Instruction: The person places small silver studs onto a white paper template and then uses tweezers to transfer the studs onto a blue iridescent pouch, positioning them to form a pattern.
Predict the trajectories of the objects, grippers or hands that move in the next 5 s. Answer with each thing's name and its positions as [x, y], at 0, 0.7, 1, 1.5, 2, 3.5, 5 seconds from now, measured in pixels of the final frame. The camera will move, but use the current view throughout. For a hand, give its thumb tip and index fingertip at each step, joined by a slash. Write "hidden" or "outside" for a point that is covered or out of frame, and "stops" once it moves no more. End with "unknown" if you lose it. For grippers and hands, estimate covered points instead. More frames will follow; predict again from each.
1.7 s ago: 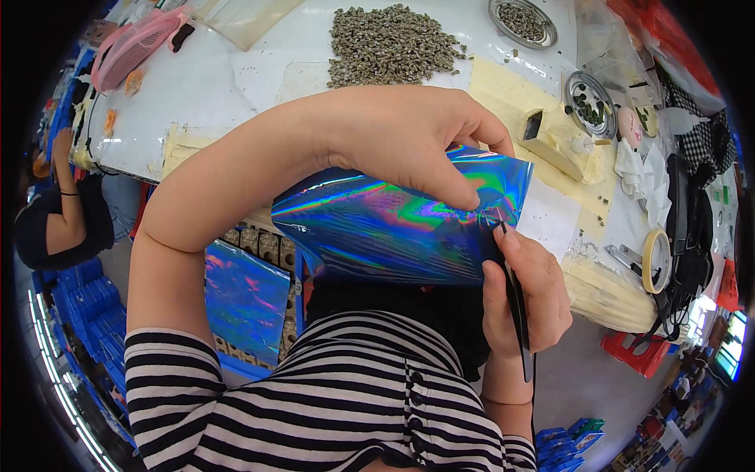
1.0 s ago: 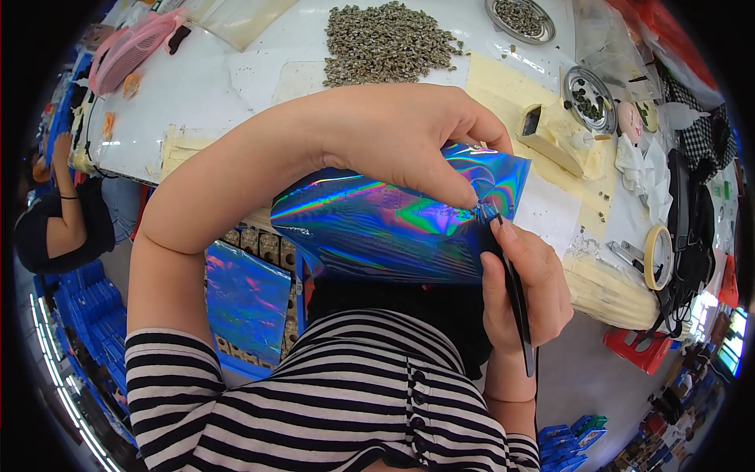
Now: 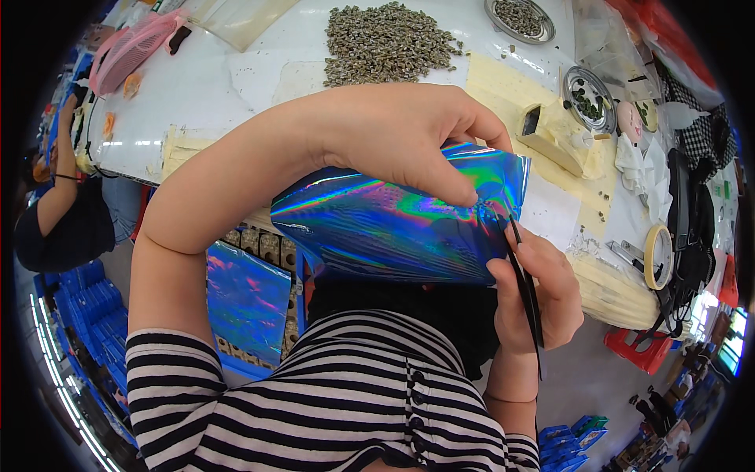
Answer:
blue iridescent foil pouch: [403, 219] [402, 220] [405, 222] [489, 248] [484, 254] [417, 269] [435, 268]
black tweezers: [527, 293] [535, 296] [566, 300] [569, 308] [548, 290] [516, 282] [493, 313]
left hand: [468, 206]/[495, 185] [466, 204]/[493, 184] [464, 201]/[495, 183] [440, 240]/[458, 229] [440, 243]/[448, 234] [392, 238]/[405, 231] [400, 233]/[390, 228]
right hand: [472, 264]/[509, 243] [483, 277]/[511, 243] [602, 377]/[559, 229] [526, 300]/[556, 269] [498, 279]/[529, 244] [474, 255]/[495, 244] [454, 280]/[474, 274]

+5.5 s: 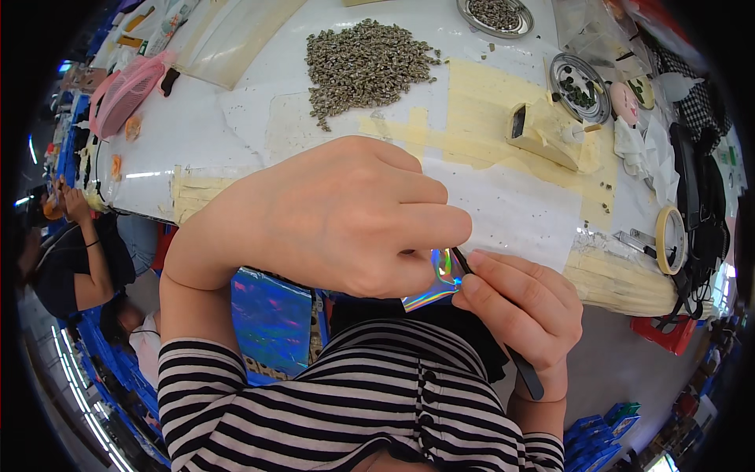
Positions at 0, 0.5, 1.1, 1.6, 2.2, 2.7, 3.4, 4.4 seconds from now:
black tweezers: [495, 321] [498, 321] [593, 273] [598, 266] [537, 314] [501, 319] [500, 319] [601, 264]
left hand: [401, 254]/[388, 249] [405, 252]/[389, 247] [403, 248]/[394, 246] [401, 251]/[398, 249] [400, 252]/[396, 245] [395, 262]/[400, 249] [389, 264]/[400, 251] [396, 253]/[408, 248]
right hand: [455, 293]/[474, 284] [455, 297]/[475, 285] [563, 255]/[567, 257] [572, 242]/[577, 244] [483, 305]/[512, 286] [450, 303]/[472, 282] [449, 304]/[468, 284] [578, 242]/[579, 242]

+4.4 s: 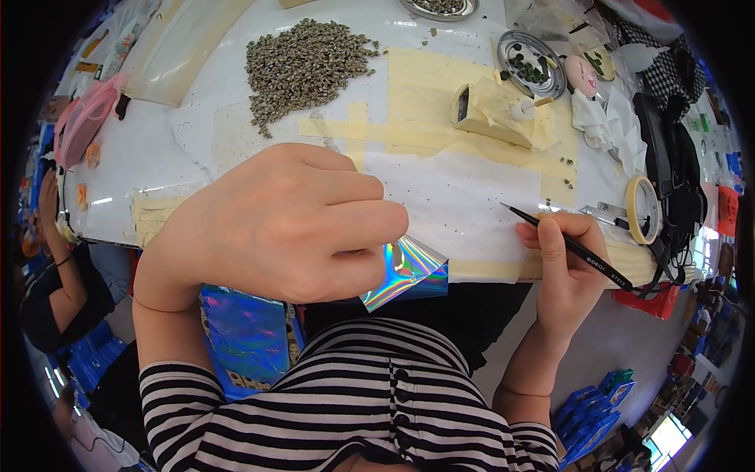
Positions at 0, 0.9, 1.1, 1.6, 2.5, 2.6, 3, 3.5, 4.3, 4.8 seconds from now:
blue iridescent foil pouch: [399, 274] [332, 249] [333, 247] [334, 244] [335, 242] [335, 242] [333, 238] [343, 235] [332, 241] [332, 240]
black tweezers: [569, 242] [501, 290] [485, 277] [487, 260] [471, 284] [471, 284] [534, 283] [544, 275] [464, 293] [473, 288]
left hand: [347, 254]/[356, 247] [383, 227]/[398, 210] [377, 215]/[403, 197] [375, 209]/[405, 188] [382, 206]/[417, 169] stops
right hand: [541, 222]/[543, 222] [456, 304]/[488, 264] [436, 281]/[464, 255] [441, 256]/[460, 238] [419, 273]/[443, 255] [418, 275]/[442, 257] [490, 259]/[515, 252] [509, 245]/[530, 240] [409, 281]/[438, 259] [418, 279]/[452, 255]

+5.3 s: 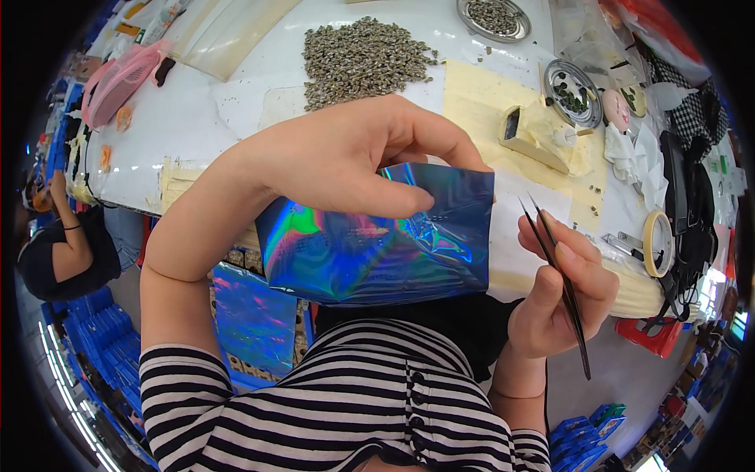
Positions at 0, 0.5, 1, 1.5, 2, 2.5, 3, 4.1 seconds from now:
black tweezers: [563, 281] [528, 276] [524, 279] [573, 268] [556, 288] [498, 294] [495, 292] [501, 299]
left hand: [416, 208]/[469, 192] [407, 211]/[462, 214] [409, 214]/[467, 214] [412, 205]/[460, 201] [422, 205]/[477, 171] [424, 201]/[476, 166] stops
right hand: [536, 275]/[557, 246] [477, 247]/[515, 233] [473, 244]/[509, 229] [536, 240]/[557, 230] [510, 272]/[540, 256] [443, 274]/[477, 257] [443, 272]/[476, 254] [447, 279]/[482, 259]

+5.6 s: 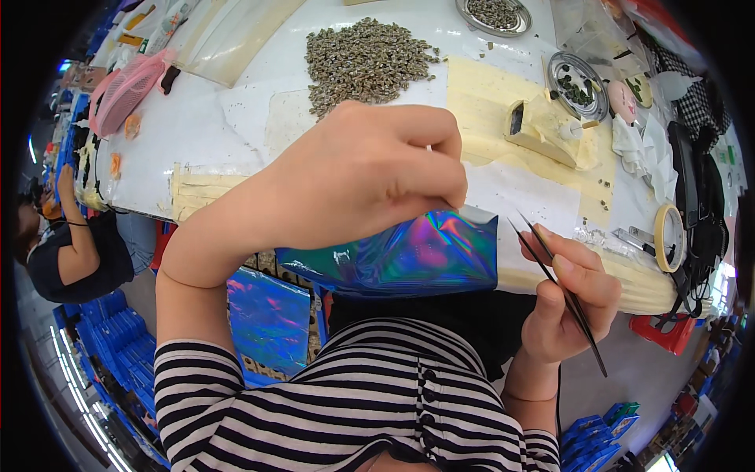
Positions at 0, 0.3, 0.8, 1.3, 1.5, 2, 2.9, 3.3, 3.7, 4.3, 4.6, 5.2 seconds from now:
blue iridescent foil pouch: [392, 253] [474, 262] [470, 264] [471, 266] [471, 266] [473, 258] [414, 255] [381, 231] [379, 227] stops
black tweezers: [565, 290] [557, 287] [530, 289] [528, 290] [528, 290] [566, 289] [601, 287] [543, 297] [514, 284] [510, 276] [508, 277] [505, 281]
left hand: [423, 207]/[445, 194] [402, 246]/[427, 237] [416, 242]/[431, 241] [409, 251]/[432, 242] [410, 252]/[430, 244] [409, 247]/[426, 242] [420, 215]/[435, 210] [440, 196]/[457, 172] [442, 192]/[461, 163] [439, 188]/[460, 156] stops
right hand: [527, 295]/[556, 261] [509, 284]/[535, 261] [474, 286]/[506, 265] unknown

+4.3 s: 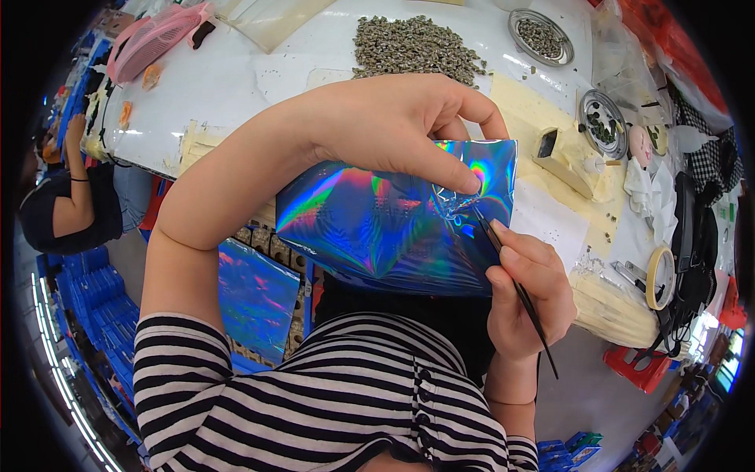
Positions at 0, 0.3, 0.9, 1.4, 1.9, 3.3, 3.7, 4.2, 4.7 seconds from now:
blue iridescent foil pouch: [398, 217] [397, 218] [399, 219] [397, 220] [398, 219] [400, 219] [415, 217] [404, 218] [398, 220]
black tweezers: [520, 288] [518, 289] [515, 291] [517, 296] [514, 293] [554, 303] [601, 285] [586, 308] [514, 297]
right hand: [469, 267]/[504, 256] [467, 267]/[501, 253] [464, 269]/[500, 253] [466, 276]/[502, 262] [463, 268]/[499, 256] [516, 277]/[537, 268] [587, 257]/[581, 263] [572, 294]/[578, 279] [464, 272]/[500, 261]

